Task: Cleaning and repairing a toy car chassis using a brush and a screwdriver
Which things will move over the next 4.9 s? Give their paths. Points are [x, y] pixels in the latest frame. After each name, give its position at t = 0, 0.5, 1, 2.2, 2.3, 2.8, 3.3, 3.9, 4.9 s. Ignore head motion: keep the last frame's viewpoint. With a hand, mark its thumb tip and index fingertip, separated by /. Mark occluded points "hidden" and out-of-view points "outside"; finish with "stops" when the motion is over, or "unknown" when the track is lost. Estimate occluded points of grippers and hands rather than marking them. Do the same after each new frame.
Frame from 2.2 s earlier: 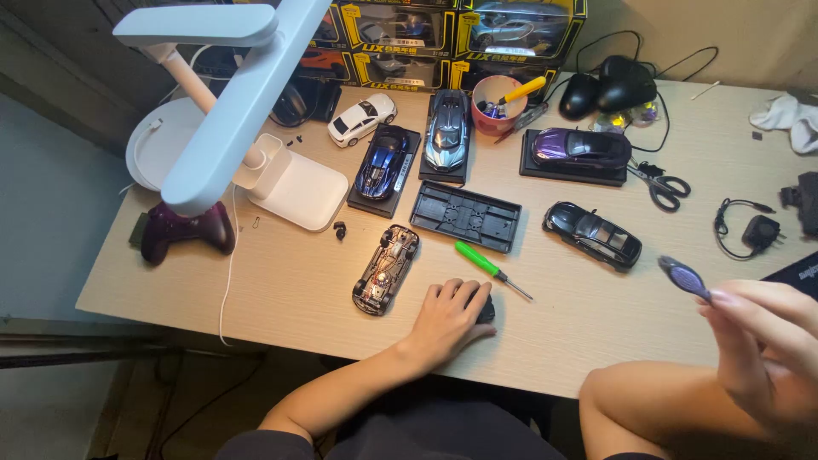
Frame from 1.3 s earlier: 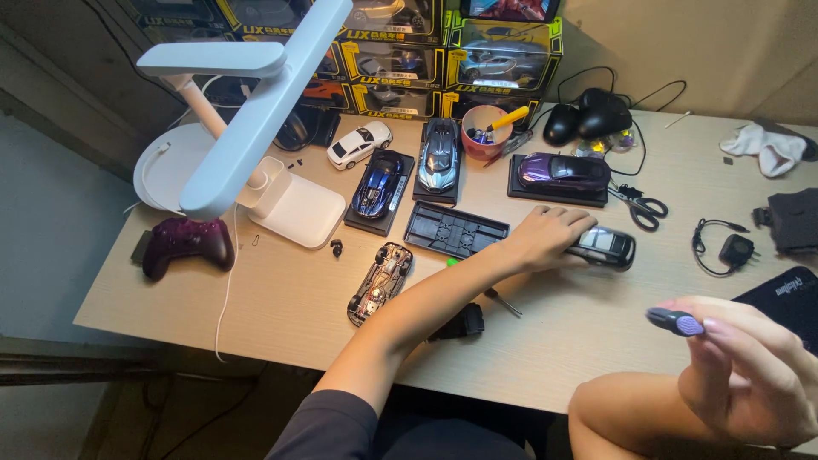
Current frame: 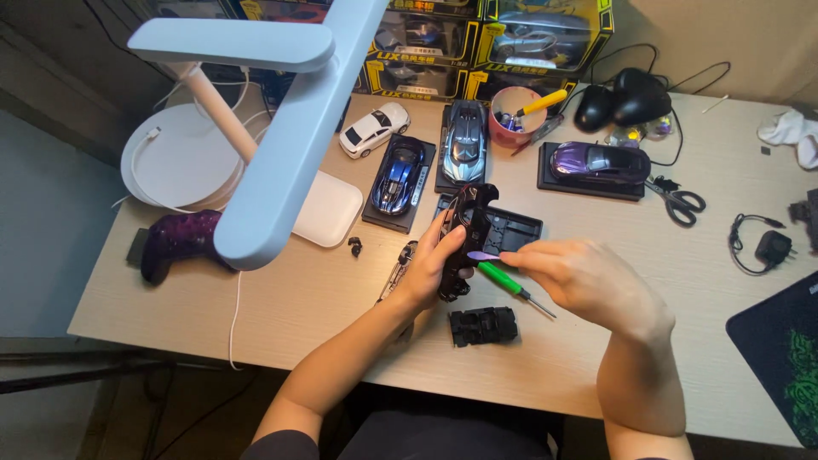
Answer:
purple and black toothbrush: [524, 262] [533, 251] [541, 238] [556, 234] [555, 232] [550, 231] [550, 241] [552, 240] [559, 237]
black toy car body shell: [465, 240] [474, 246] [478, 251] [476, 253] [475, 252] [473, 252] [478, 254] [477, 253] [481, 259]
left hand: [463, 230]/[472, 218] [473, 237]/[481, 223] [478, 243]/[482, 205] [470, 241]/[488, 213] [470, 240]/[488, 215] [464, 235]/[486, 214] [472, 239]/[490, 213] [469, 236]/[491, 215] [476, 244]/[496, 223]
right hand: [522, 265]/[510, 267] [529, 253]/[514, 255] [536, 239]/[520, 241] [553, 234]/[532, 233] [550, 234]/[530, 232] [546, 233]/[531, 232] [543, 245]/[531, 247] [547, 240]/[532, 243] [552, 242]/[533, 239]

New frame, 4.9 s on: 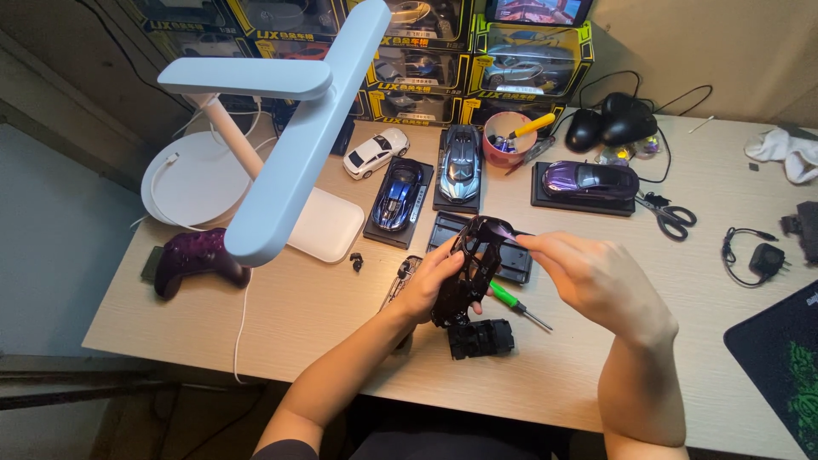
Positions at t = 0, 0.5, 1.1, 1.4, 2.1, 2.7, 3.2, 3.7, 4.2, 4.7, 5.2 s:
purple and black toothbrush: [542, 248] [535, 266] [532, 268] [539, 260] [521, 268] [493, 280] [491, 287] [494, 288] [494, 297] [499, 287] [500, 289]
black toy car body shell: [469, 270] [469, 270] [466, 271] [470, 268] [455, 247] [429, 236] [422, 229] [430, 237] stops
left hand: [465, 256]/[485, 236] [464, 255]/[487, 238] [458, 251]/[486, 236] [468, 257]/[481, 227] [470, 269]/[444, 205] [397, 229]/[451, 214] [388, 223]/[421, 195] [407, 237]/[426, 201] stops
right hand: [535, 253]/[518, 250] [529, 267]/[515, 266] [528, 272]/[513, 270] [534, 268]/[523, 265] [499, 263]/[485, 269] [476, 284]/[468, 281] [474, 285]/[474, 288] [477, 292]/[477, 294] [477, 297]/[476, 297] [487, 289]/[486, 290] [486, 290]/[486, 290]

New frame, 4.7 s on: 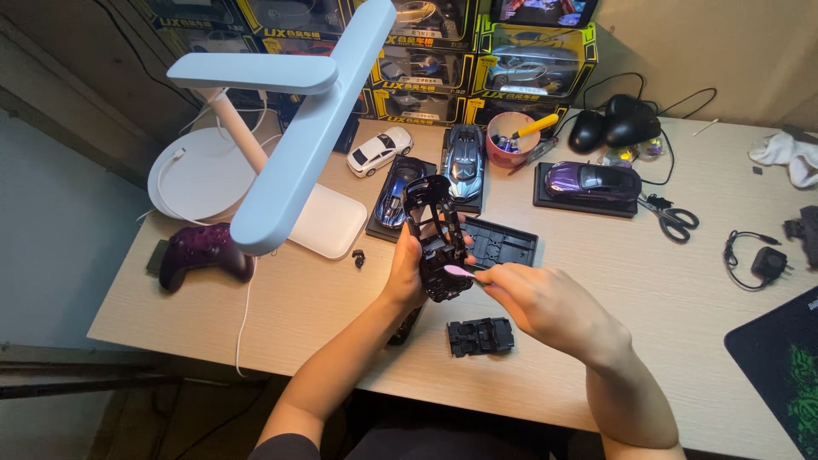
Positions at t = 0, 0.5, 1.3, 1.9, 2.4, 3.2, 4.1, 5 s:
purple and black toothbrush: [500, 285] [503, 286] [498, 286] [505, 274] [501, 286] [643, 296] [606, 306] [606, 306]
black toy car body shell: [437, 238] [438, 237] [437, 237] [436, 236] [433, 236] [349, 303] [343, 293] [330, 304]
toy car chassis with wheels: [401, 330] [401, 330] [401, 330] [401, 330] [401, 330] [401, 330] [401, 330] [412, 310]
left hand: [413, 239]/[431, 198] [413, 239]/[433, 199] [412, 238]/[432, 200] [413, 241]/[432, 204] [408, 237]/[428, 201] [365, 322]/[336, 273] [370, 321]/[335, 268] [432, 321]/[406, 272]
right hand: [488, 287]/[487, 287] [487, 287]/[488, 287] [488, 287]/[484, 285] [489, 279]/[489, 280] [486, 297]/[485, 297] [637, 290]/[638, 282] [557, 287]/[558, 273] [500, 357]/[491, 325]

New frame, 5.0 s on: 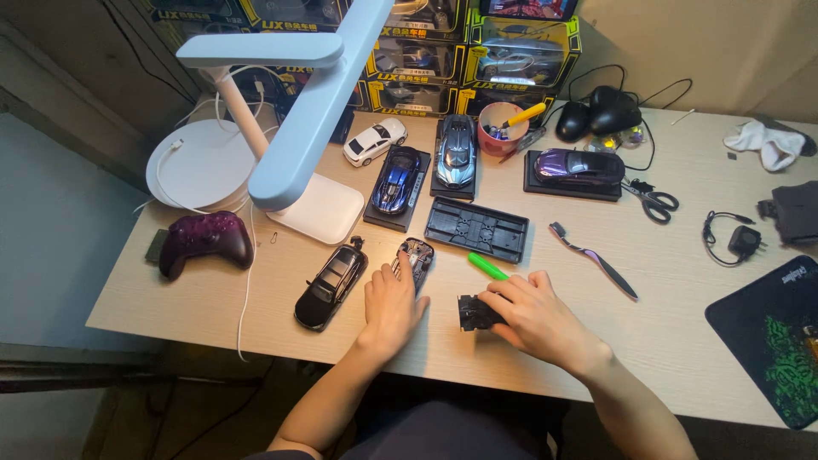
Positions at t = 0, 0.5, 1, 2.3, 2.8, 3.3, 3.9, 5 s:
toy car chassis with wheels: [409, 272] [419, 273] [433, 246] [439, 213] [438, 211] [444, 227] [449, 248] [451, 238]
black toy car interior seat piece: [484, 312] [498, 296] [541, 231] [455, 224] [453, 223] [478, 221] [460, 236] [458, 223]
left hand: [426, 301]/[400, 254] [423, 302]/[402, 255] [453, 255]/[439, 237] [425, 213]/[450, 194] [425, 215]/[440, 190] [412, 202]/[459, 205] [430, 212]/[469, 218] [462, 241]/[464, 212]
right hand: [492, 331]/[483, 300] [505, 315]/[498, 280] [534, 251]/[540, 213] [447, 222]/[469, 212] [446, 223]/[468, 210] [484, 229]/[466, 207] [479, 233]/[455, 225] [474, 218]/[474, 179]

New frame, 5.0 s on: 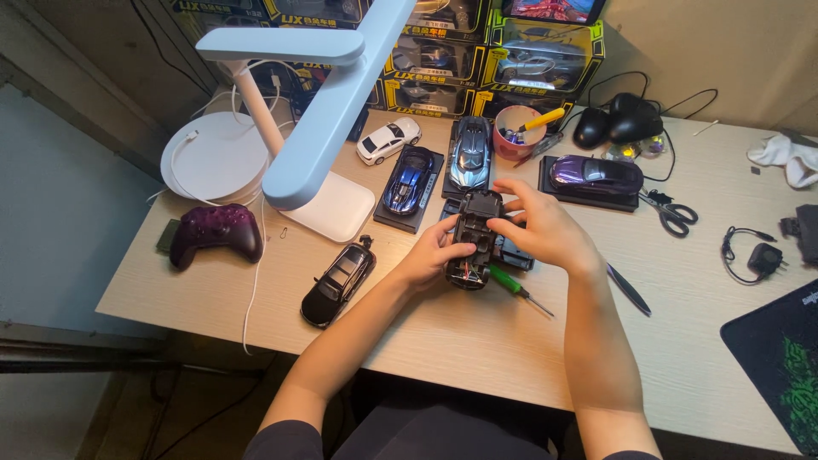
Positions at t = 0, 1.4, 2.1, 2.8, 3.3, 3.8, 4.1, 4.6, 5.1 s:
left hand: [478, 246]/[481, 216] [486, 251]/[483, 221] [485, 248]/[481, 222] [487, 245]/[484, 226] [487, 244]/[486, 228] [479, 240]/[480, 222] [479, 239]/[480, 219] [452, 216]/[467, 210] [465, 230]/[478, 225]
right hand: [491, 223]/[493, 184] [492, 209]/[489, 208] [483, 224]/[491, 217] [482, 216]/[488, 210] [487, 219]/[489, 186] [478, 226]/[481, 185] [474, 226]/[485, 175] [482, 218]/[473, 217] [489, 235]/[483, 238]

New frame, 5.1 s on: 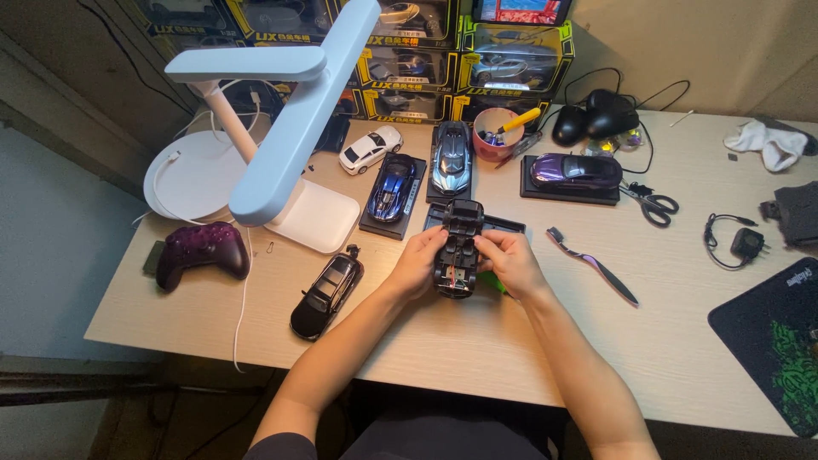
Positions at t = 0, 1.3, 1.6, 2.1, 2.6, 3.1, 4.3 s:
toy car chassis with wheels: [458, 253] [465, 249] [466, 253] [465, 250] [465, 250] [468, 255] [469, 239]
left hand: [448, 235]/[461, 229] [460, 256]/[465, 228] [459, 250]/[469, 231] [456, 258]/[466, 229] [459, 256]/[466, 229] [462, 257]/[472, 233] [451, 233]/[460, 219]
right hand: [473, 239]/[467, 242] [474, 255]/[470, 231] [482, 243]/[473, 234] [474, 253]/[468, 232] [474, 254]/[469, 234] [487, 241]/[478, 237] [467, 251]/[477, 229]

